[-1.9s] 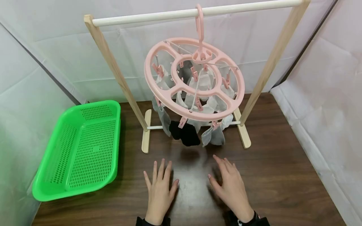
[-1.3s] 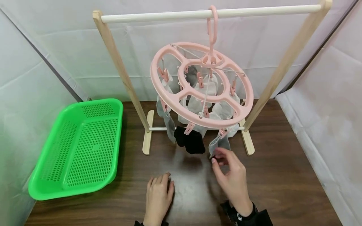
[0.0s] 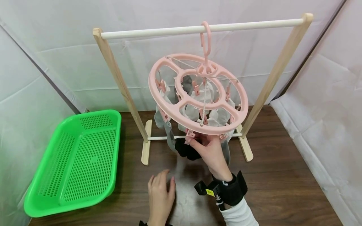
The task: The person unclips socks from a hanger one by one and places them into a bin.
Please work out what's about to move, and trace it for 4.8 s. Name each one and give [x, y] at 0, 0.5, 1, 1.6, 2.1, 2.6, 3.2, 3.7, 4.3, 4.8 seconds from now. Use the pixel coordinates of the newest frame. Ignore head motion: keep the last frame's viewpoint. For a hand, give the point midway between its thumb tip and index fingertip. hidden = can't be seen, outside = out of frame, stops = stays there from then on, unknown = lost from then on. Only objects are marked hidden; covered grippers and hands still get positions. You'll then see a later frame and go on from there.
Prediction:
black sock: [186, 149] [186, 149] [186, 155] [178, 162] [171, 170] [161, 172] [143, 169] [127, 163] [98, 166] [86, 163]
left hand: [174, 172] [184, 151] [183, 151] [175, 159] [167, 170] [158, 170] [137, 165] [122, 160] [89, 157] [79, 155]
right hand: [190, 133] [190, 131] [189, 131] [188, 130] [193, 127] [185, 140] [171, 172] [174, 181] [183, 171] [193, 163]

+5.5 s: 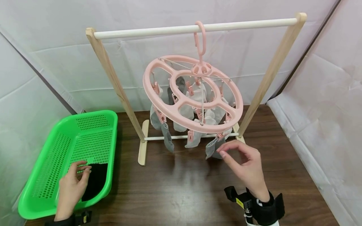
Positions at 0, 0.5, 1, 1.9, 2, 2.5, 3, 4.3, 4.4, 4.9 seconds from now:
gray sock: [214, 148] [214, 148] [214, 148] [214, 148] [214, 148] [214, 148] [214, 148] [182, 164] [180, 163] [159, 159]
left hand: [92, 163] [103, 167] [109, 169] [126, 162] [131, 161] [159, 157] [190, 157] [181, 157] [178, 157] [156, 151]
right hand: [222, 150] [239, 140] [231, 132] [228, 125] [227, 126] [217, 131] [202, 140] [199, 141] [200, 141] [203, 140]

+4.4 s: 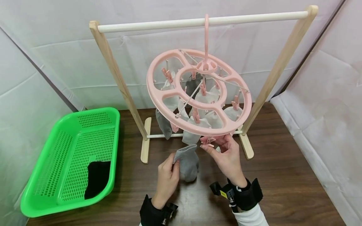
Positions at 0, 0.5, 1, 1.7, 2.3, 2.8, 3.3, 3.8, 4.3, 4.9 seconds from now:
gray sock: [187, 162] [166, 157] [152, 155] [127, 149] [113, 154] [104, 156] [93, 163] [99, 165] stops
left hand: [182, 155] [160, 150] [146, 147] [118, 146] [90, 150] [74, 151] [74, 149] [78, 147] [96, 146] [107, 152]
right hand: [206, 139] [208, 138] [208, 140] [209, 143] [213, 145] [213, 147] [214, 149] [207, 147] [189, 133] [176, 117]

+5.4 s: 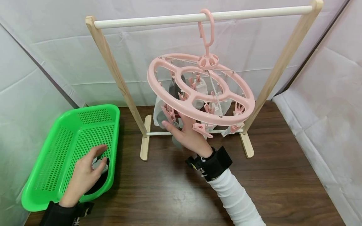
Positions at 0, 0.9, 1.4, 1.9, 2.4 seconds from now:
gray sock: [176, 141] [176, 141] [176, 141] [170, 141] [165, 151]
left hand: [111, 151] [127, 146] [149, 147] [163, 138] [155, 142]
right hand: [169, 110] [166, 112] [163, 113] [163, 116] [167, 117]

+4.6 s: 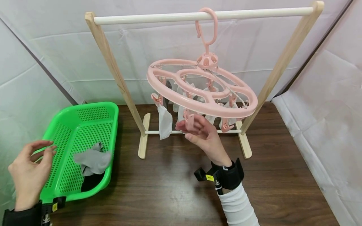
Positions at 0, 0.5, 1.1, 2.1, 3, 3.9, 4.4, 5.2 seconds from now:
white sock: hidden [182, 124] [182, 124] [182, 124] [175, 129] [161, 151] [146, 153] [94, 149]
left hand: [55, 144] [66, 144] [89, 146] [125, 149] [172, 136] [161, 143] [144, 145] [90, 139]
right hand: [186, 125] [195, 117] [194, 103] [183, 104] [185, 104] [190, 102] [192, 102] [193, 102]

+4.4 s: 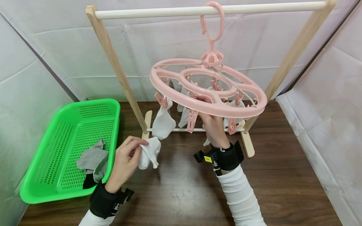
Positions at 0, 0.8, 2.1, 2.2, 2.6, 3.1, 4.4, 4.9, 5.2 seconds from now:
white sock: [149, 153] [96, 147] [102, 157] stops
left hand: [146, 143] [92, 137] [88, 143] [88, 142] [92, 143] [102, 143] [144, 149] [149, 151] [152, 152]
right hand: [196, 100] [197, 100] [196, 115] [198, 118] [207, 118] [219, 125] [232, 107] [225, 110] unknown

